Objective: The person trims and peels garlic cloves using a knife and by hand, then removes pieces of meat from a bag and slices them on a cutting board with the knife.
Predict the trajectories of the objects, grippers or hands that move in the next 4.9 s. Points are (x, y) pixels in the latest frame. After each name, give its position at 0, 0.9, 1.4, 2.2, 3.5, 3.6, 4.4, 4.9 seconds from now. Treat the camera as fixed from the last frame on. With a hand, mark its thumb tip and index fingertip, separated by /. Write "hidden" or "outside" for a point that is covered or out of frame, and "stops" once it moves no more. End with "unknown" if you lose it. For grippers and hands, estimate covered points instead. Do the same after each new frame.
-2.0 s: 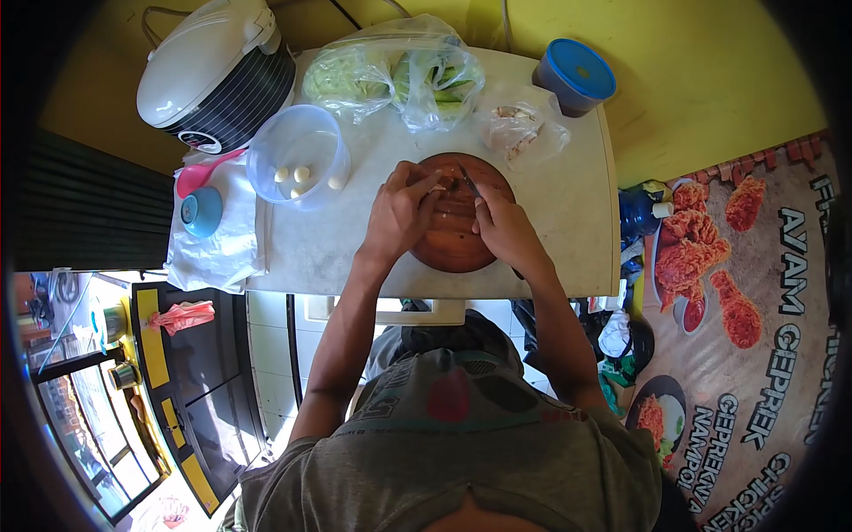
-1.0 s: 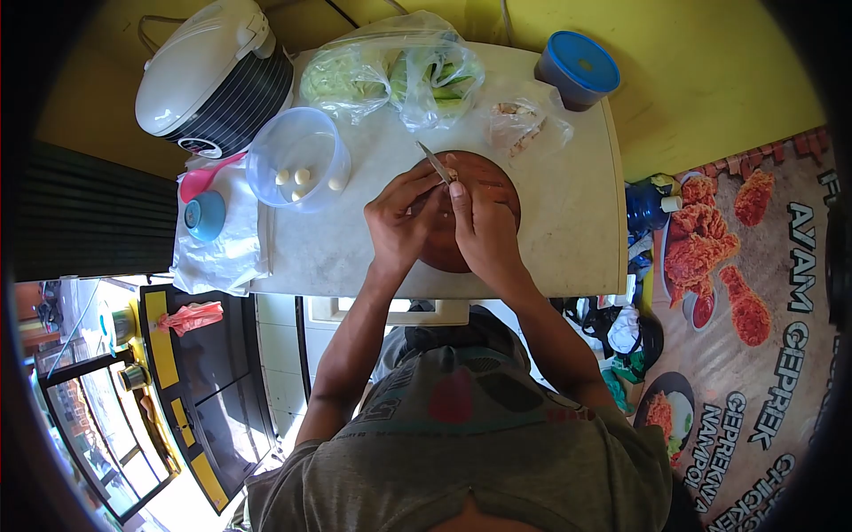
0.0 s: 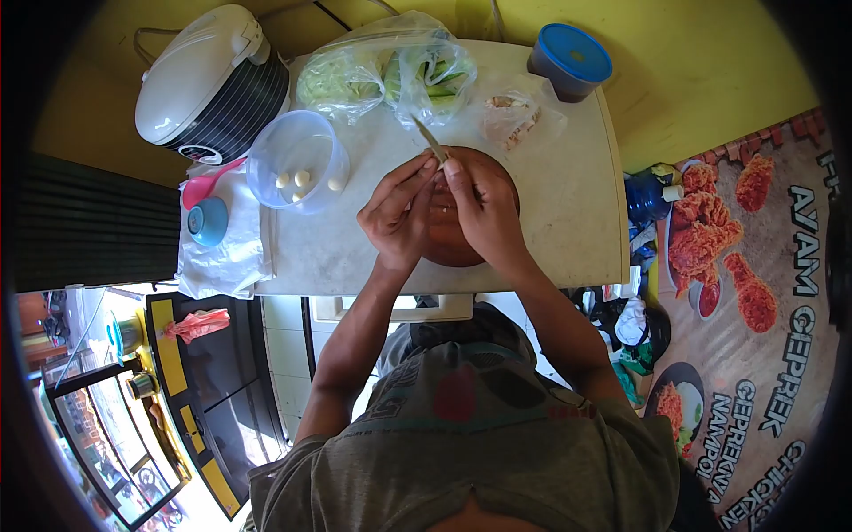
small black-handled knife: (450, 169) (447, 153) (454, 157) (442, 157) (475, 155) (497, 151) (548, 120) (509, 155)
garlic clove: (442, 161) (442, 142) (440, 146) (432, 145) (395, 124) (389, 130) (419, 150) (442, 155)
left hand: (429, 177)/(431, 160) (432, 159)/(428, 143) (432, 161)/(429, 146) (423, 158)/(419, 142) (375, 136)/(390, 123) (369, 141)/(382, 128) (403, 155)/(410, 144) (438, 161)/(436, 147)
right hand: (448, 164)/(440, 154) (448, 158)/(442, 119) (453, 146)/(439, 146) (442, 158)/(433, 117) (485, 132)/(447, 130) (501, 135)/(467, 130) (536, 116)/(535, 117) (510, 142)/(506, 113)

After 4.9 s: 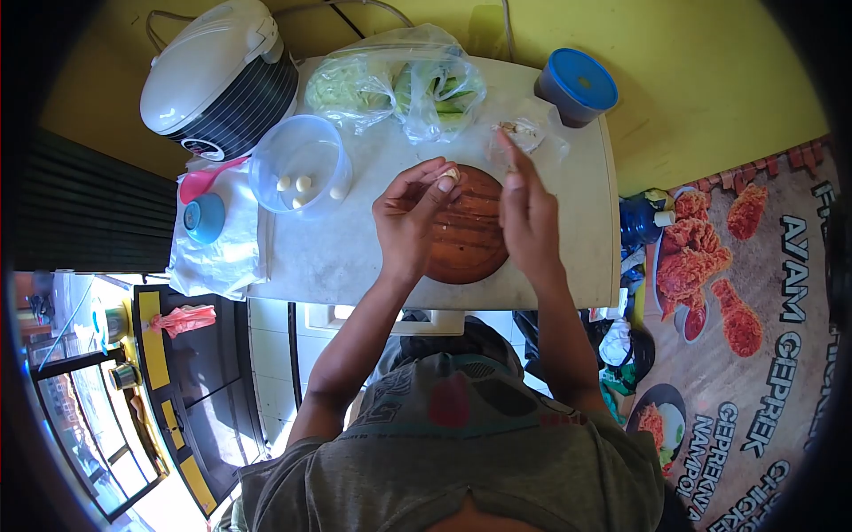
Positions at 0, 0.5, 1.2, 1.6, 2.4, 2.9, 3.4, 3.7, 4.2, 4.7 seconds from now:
small black-handled knife: (515, 180) (455, 184) (476, 203) (475, 200) (552, 151) (532, 160) (464, 177) (467, 174) (455, 175) (452, 175)
right hand: (518, 168)/(515, 138) (457, 189)/(447, 152) (486, 166)/(437, 160) (484, 166)/(437, 160) (540, 138)/(528, 151) (539, 157)/(527, 136) (468, 178)/(453, 150) (465, 179)/(456, 158) (460, 176)/(445, 150) (457, 179)/(448, 150)

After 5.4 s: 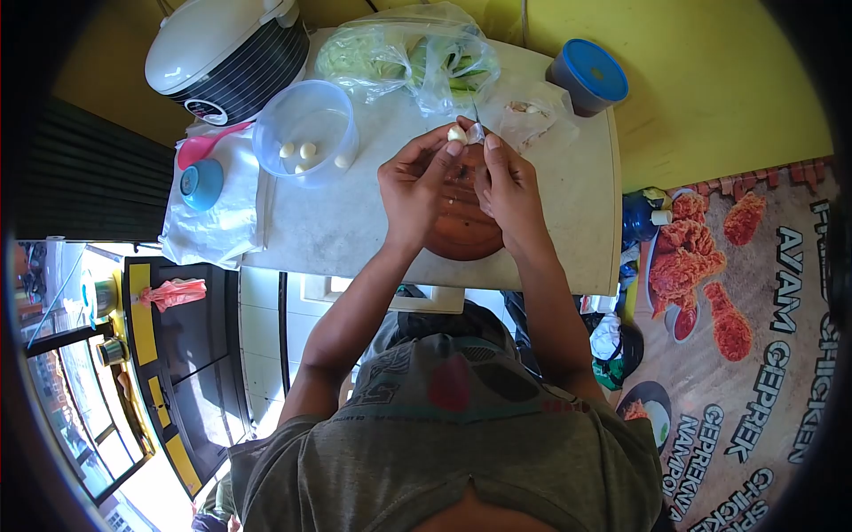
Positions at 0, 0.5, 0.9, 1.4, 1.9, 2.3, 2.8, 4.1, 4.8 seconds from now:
small black-handled knife: (483, 144) (544, 171) (565, 132) (585, 119) (480, 147) (485, 140) (473, 147) (467, 142) (466, 139)
garlic clove: (457, 136) (417, 119) (454, 134) (466, 138) (467, 139) (464, 139) (461, 133) (453, 128) (454, 126)
left hand: (457, 147)/(455, 129) (404, 130)/(418, 116) (438, 139)/(453, 124) (455, 145)/(462, 129) (463, 149)/(464, 131) (457, 145)/(463, 123) (452, 143)/(453, 124) (445, 135)/(448, 120) (445, 134)/(449, 117)
right hand: (487, 139)/(459, 133) (559, 143)/(526, 130) (549, 122)/(549, 134) (572, 122)/(570, 108) (478, 152)/(473, 114) (481, 145)/(473, 112) (473, 153)/(468, 114) stops

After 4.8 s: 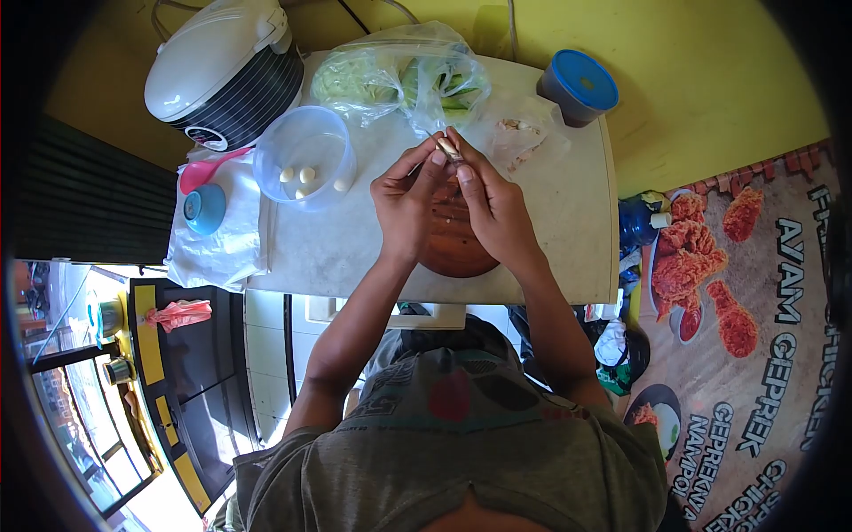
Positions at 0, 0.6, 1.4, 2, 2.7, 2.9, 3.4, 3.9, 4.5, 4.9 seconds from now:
small black-handled knife: (458, 161) (461, 164) (474, 190) (536, 181) (555, 137) (547, 146) (479, 177) (474, 174) (544, 168) (560, 148)
garlic clove: (446, 148) (444, 153) (444, 149) (447, 156) (470, 171) (471, 168) (463, 170) (456, 167) (445, 151) (452, 156)
left hand: (438, 156)/(442, 139) (438, 161)/(439, 140) (430, 161)/(432, 141) (444, 160)/(447, 144) (470, 180)/(468, 164) (472, 180)/(467, 161) (468, 184)/(456, 164) (460, 179)/(450, 158) (437, 159)/(438, 139) (445, 163)/(446, 148)
right hand: (465, 168)/(454, 134) (466, 170)/(457, 137) (484, 155)/(445, 143) (551, 156)/(517, 140) (546, 132)/(539, 139) (554, 147)/(549, 129) (477, 182)/(473, 144) (474, 179)/(469, 145) (553, 148)/(524, 148) (547, 133)/(545, 131)

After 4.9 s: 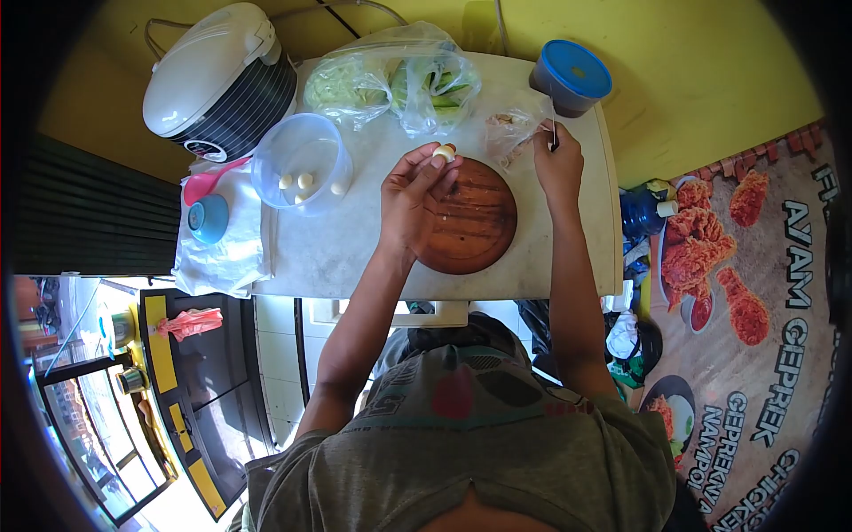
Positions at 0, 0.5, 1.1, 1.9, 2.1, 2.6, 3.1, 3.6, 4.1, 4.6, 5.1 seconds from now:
small black-handled knife: (554, 138) (465, 169) (478, 163) (479, 163) (496, 176) (563, 156) (556, 132) (422, 171) (350, 134) (391, 139) (553, 173)
garlic clove: (443, 153) (457, 156) (453, 156) (456, 160) (452, 155) (441, 160) (420, 158) (401, 184) (342, 148) (328, 174) (328, 174)
left hand: (436, 161)/(436, 146) (448, 168)/(445, 157) (448, 164)/(444, 154) (447, 169)/(448, 157) (441, 162)/(448, 152) (433, 165)/(430, 154) (415, 164)/(409, 155) (387, 189)/(387, 182) (342, 208)/(346, 201) (366, 196)/(371, 189) (517, 178)/(526, 164)
right hand: (540, 125)/(538, 123) (468, 173)/(466, 134) (475, 167)/(455, 153) (483, 160)/(461, 148) (500, 151)/(464, 146) (551, 140)/(541, 151) (544, 126)/(545, 118) (387, 180)/(390, 172) (318, 150)/(332, 141) (359, 141)/(363, 145) (539, 157)/(535, 153)

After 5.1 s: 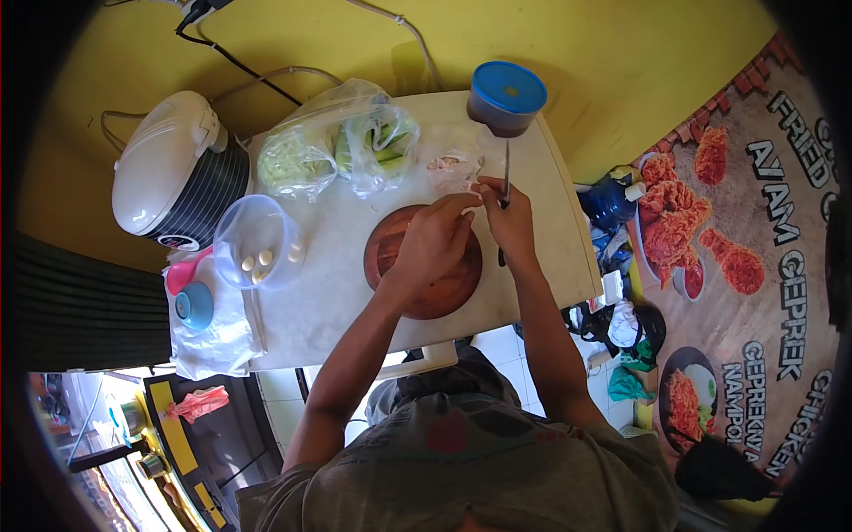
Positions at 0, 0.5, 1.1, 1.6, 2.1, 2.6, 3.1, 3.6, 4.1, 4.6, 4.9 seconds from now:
small black-handled knife: (505, 199) (463, 173) (457, 170) (464, 166) (473, 161) (481, 157) (447, 164) (482, 152) (449, 174) (453, 175) (447, 166)
small clear plastic bag of garlic and skins: (454, 169) (447, 166) (442, 173) (454, 169) (454, 166) (448, 166) (437, 165) (448, 166) (437, 167) stops
left hand: (468, 216)/(474, 201) (432, 186)/(416, 169) (441, 203)/(416, 172) (435, 194)/(427, 187) (434, 196)/(429, 190) (442, 199)/(438, 193) (439, 203)/(435, 197) (448, 200)/(443, 194) (438, 213)/(433, 206) stops
right hand: (488, 187)/(483, 184) (455, 181)/(457, 167) (448, 179)/(450, 164) (464, 213)/(477, 201) (474, 213)/(477, 211) (459, 154)/(463, 151) (442, 178)/(449, 170) (458, 155)/(461, 151) (440, 186)/(446, 177) (447, 185)/(454, 171) (444, 182)/(446, 167)

